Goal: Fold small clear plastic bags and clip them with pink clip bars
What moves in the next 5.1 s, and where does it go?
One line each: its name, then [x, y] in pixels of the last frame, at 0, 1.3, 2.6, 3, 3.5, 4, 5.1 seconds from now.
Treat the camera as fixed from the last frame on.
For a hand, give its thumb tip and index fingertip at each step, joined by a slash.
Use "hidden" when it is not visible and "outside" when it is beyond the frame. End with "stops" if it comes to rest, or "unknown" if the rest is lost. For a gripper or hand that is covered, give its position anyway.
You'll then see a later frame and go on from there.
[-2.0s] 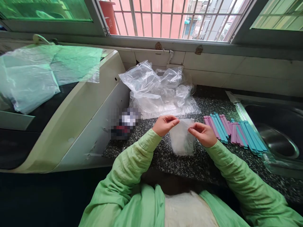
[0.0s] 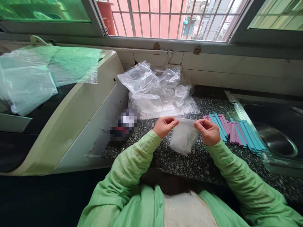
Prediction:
small clear plastic bag: [184, 136] [184, 134] [187, 137] [188, 136] [188, 137] [192, 130] [194, 129]
left hand: [183, 122]/[177, 125] [184, 126]/[179, 128] [186, 131]/[177, 134] [185, 129]/[179, 133] [186, 131]/[178, 134] [185, 128]/[176, 132] [183, 123]/[170, 129]
right hand: [193, 122]/[194, 125] [194, 122]/[195, 124] [197, 121]/[198, 123] [199, 120]/[199, 123] [198, 121]/[199, 123] [207, 116]/[206, 118] [211, 114]/[210, 116]

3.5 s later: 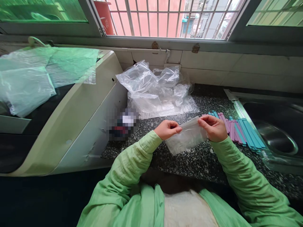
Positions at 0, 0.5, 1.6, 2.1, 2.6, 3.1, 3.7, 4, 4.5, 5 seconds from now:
small clear plastic bag: [187, 136] [191, 129] [193, 128] [192, 127] [192, 128] [189, 132] [187, 144] [184, 143] [181, 143] [180, 140]
left hand: [185, 130]/[177, 133] [183, 127]/[175, 131] [182, 122]/[169, 128] [183, 126]/[175, 129] [182, 127]/[176, 130] [185, 129]/[180, 132] [187, 137]/[181, 138] [189, 136]/[182, 137] [188, 133]/[180, 135] [186, 129]/[178, 132]
right hand: [197, 120]/[198, 121] [205, 115]/[205, 117] [210, 113]/[209, 115] [207, 115]/[207, 117] [207, 117]/[207, 118] [201, 119]/[201, 120] [195, 125]/[196, 127] [193, 125]/[194, 127] [188, 127]/[189, 128] [189, 127]/[189, 127]

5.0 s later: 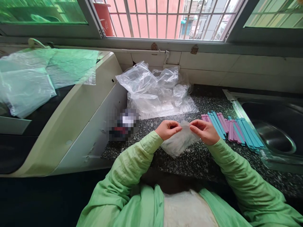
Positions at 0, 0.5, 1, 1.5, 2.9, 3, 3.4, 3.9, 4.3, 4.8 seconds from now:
small clear plastic bag: [180, 139] [180, 137] [176, 131] [175, 129] [176, 134] [176, 135] [175, 137] [175, 136] [175, 137] [175, 139]
pink clip bar: hidden hidden hidden [212, 126] [188, 123] [187, 123] [185, 123] [185, 122] [183, 124] [182, 126]
left hand: [186, 129]/[178, 132] [185, 126]/[177, 130] [178, 119]/[173, 123] [177, 117]/[172, 122] [181, 122]/[175, 125] [180, 121]/[176, 121] [182, 124]/[176, 126] [182, 123]/[177, 125] [178, 117]/[176, 124] [178, 117]/[172, 126]
right hand: [189, 127]/[189, 127] [189, 126]/[190, 128] [187, 127]/[188, 129] [207, 124]/[214, 127] [191, 127]/[191, 126] [191, 127]/[191, 127] [190, 127]/[190, 126] [190, 127]/[190, 126] [188, 128]/[188, 127] [184, 130]/[187, 131]

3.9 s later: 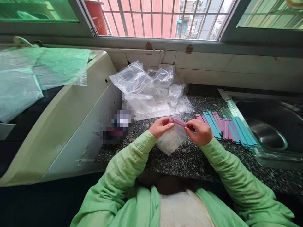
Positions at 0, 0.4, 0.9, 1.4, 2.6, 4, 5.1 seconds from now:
small clear plastic bag: [170, 137] [170, 137] [170, 140] [171, 140] [173, 143] [173, 141] [173, 136]
pink clip bar: [180, 122] [178, 124] [177, 127] [178, 128] [179, 128] [181, 128] [184, 126]
left hand: [177, 124]/[173, 125] [173, 117]/[171, 125] [173, 117]/[168, 127] [173, 118]/[169, 128] [174, 119]/[171, 128] [174, 116]/[167, 126] [169, 113]/[164, 124]
right hand: [186, 127]/[185, 127] [183, 129]/[183, 127] [180, 131]/[183, 131] [180, 132]/[182, 132] [183, 133]/[184, 133] [185, 131]/[186, 129] [189, 128]/[190, 126]

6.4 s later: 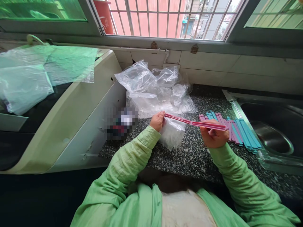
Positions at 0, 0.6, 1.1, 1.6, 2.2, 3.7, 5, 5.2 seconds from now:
left hand: [166, 108]/[163, 119] [164, 108]/[163, 117] [165, 108]/[161, 119] [168, 109]/[164, 119] [172, 116]/[168, 118] [174, 116]/[171, 118] [172, 116]/[169, 118] [173, 116]/[169, 118]
right hand: [200, 127]/[201, 124] [204, 123]/[203, 120] [202, 123]/[200, 121] [190, 125]/[191, 123] [193, 124]/[194, 121] [190, 127]/[190, 125] [192, 128]/[194, 127] [191, 128]/[193, 127]

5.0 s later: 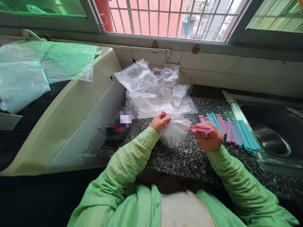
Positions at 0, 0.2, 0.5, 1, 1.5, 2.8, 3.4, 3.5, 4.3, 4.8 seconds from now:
small clear plastic bag: [176, 131] [176, 131] [176, 131] [175, 132] [175, 135] [173, 138] stops
pink clip bar: [192, 127] [192, 128] [190, 128] [189, 127] [184, 123] [180, 123] [180, 124] stops
left hand: [173, 117]/[169, 118] [174, 117]/[169, 119] [174, 117]/[170, 120] [177, 119]/[172, 121] [179, 121]/[175, 122] [181, 123]/[177, 123] [180, 122]/[175, 124] stops
right hand: [193, 130]/[195, 128] [192, 129]/[194, 128] [191, 130]/[193, 129] [190, 129]/[189, 126] [187, 128]/[185, 124] [183, 127]/[181, 123] [183, 128]/[181, 123] [183, 128]/[181, 123] [184, 129]/[184, 129] [184, 129]/[184, 130]

